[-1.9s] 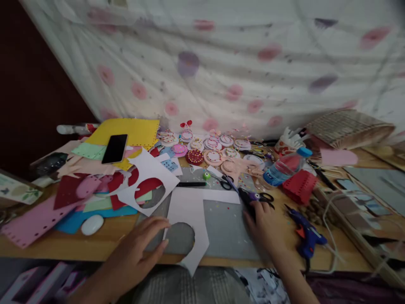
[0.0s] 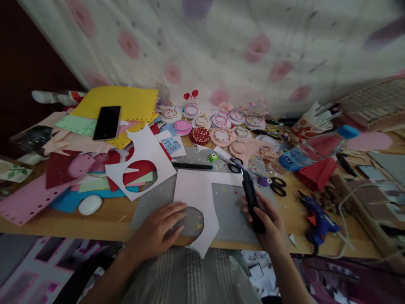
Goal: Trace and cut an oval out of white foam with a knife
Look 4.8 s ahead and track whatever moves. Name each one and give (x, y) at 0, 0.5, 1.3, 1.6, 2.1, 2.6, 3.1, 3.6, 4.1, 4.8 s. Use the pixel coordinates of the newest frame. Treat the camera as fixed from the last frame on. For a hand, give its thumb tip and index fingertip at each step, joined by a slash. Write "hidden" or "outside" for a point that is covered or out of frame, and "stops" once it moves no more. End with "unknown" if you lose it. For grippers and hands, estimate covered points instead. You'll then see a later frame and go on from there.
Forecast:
black craft knife: (252, 203) (260, 197) (247, 197) (245, 195) (245, 195) (243, 198) (243, 195) (242, 196) (206, 197) (282, 196)
left hand: (179, 228)/(189, 216) (175, 216)/(184, 204) (176, 217)/(185, 202) (174, 214)/(181, 203) (167, 213)/(175, 199) (174, 210)/(178, 200) stops
right hand: (256, 208)/(254, 192) (261, 207)/(264, 190) (247, 211)/(251, 196) (244, 209)/(247, 194) (245, 205)/(251, 196) (245, 206)/(246, 194) (244, 207)/(245, 194) (244, 206)/(244, 194) (210, 204)/(203, 191) (282, 209)/(287, 198)

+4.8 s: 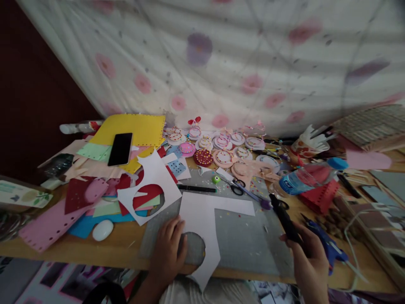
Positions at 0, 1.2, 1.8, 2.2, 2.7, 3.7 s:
black craft knife: (286, 221) (277, 225) stops
black marker with green end: (199, 189) (216, 177) (274, 264) (245, 235) (225, 215) (234, 198)
black marker cap: (182, 187) (193, 189) (210, 257) (146, 240) (200, 227) (236, 266)
left hand: (182, 236)/(186, 222) (205, 190)/(208, 184) (202, 269)/(183, 260) (145, 260)/(142, 254) (206, 241)/(210, 225) (242, 283)/(243, 264)
right hand: (287, 235)/(291, 223) (234, 230)/(233, 209) (288, 255)/(280, 255) unknown

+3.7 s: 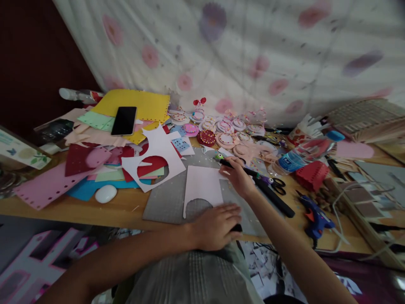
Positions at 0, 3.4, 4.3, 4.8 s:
black marker with green end: (237, 168) (224, 169) (223, 165) (222, 164)
left hand: (243, 238)/(243, 224) (255, 246)/(233, 240) (251, 248)/(235, 241) unknown
right hand: (230, 160)/(229, 161) (207, 164)/(212, 165) (201, 159)/(205, 161) (202, 161)/(209, 167)

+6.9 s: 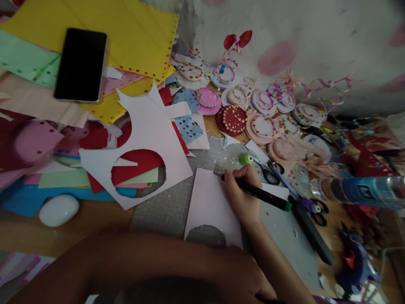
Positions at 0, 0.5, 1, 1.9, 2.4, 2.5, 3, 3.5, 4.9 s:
black marker with green end: (256, 192) (255, 192) (250, 194) (243, 197) (241, 194) (241, 193) (240, 191) (238, 191) (260, 179)
black marker cap: hidden hidden hidden hidden hidden hidden (262, 300) (263, 300) outside
left hand: outside outside outside outside/(254, 303) outside outside outside outside outside
right hand: (227, 171)/(234, 181) (226, 171)/(234, 181) (221, 172)/(230, 182) (213, 180)/(223, 188) (210, 185)/(222, 193) (210, 186)/(221, 194) (211, 189)/(224, 197) (216, 195)/(230, 199) (241, 185)/(253, 189)

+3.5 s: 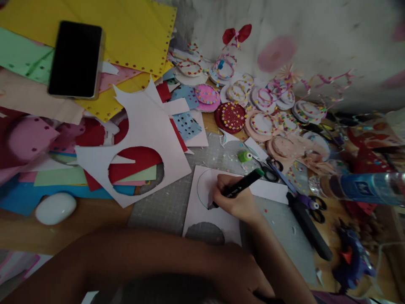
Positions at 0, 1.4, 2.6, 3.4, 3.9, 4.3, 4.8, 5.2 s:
black marker with green end: (237, 188) (259, 176) (261, 180) (258, 180) (265, 179) (270, 176) (273, 174) (276, 175)
black marker cap: (261, 296) (270, 301) hidden hidden (265, 297) (271, 300) stops
right hand: (215, 192)/(229, 196) (240, 182)/(252, 186) (233, 165)/(242, 174) (234, 165)/(243, 177) (242, 165)/(251, 178) (245, 165)/(257, 176) (251, 167)/(262, 177) (253, 169)/(265, 178)

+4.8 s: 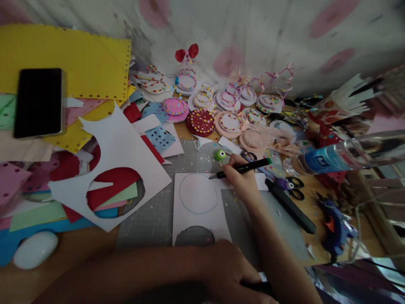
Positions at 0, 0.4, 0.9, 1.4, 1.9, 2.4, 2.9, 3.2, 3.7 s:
black marker with green end: (242, 168) (245, 168) (245, 169) (228, 177) (212, 186) (214, 189) (216, 189) (217, 190) (227, 180)
left hand: outside/(239, 298) outside outside/(237, 298) outside outside outside outside outside outside
right hand: (224, 166)/(234, 173) (225, 167)/(237, 173) (226, 169)/(239, 173) (210, 176)/(213, 177) (194, 188)/(209, 188) (196, 189)/(211, 189) (200, 191)/(214, 192) (202, 192)/(214, 191) (213, 175)/(226, 179)

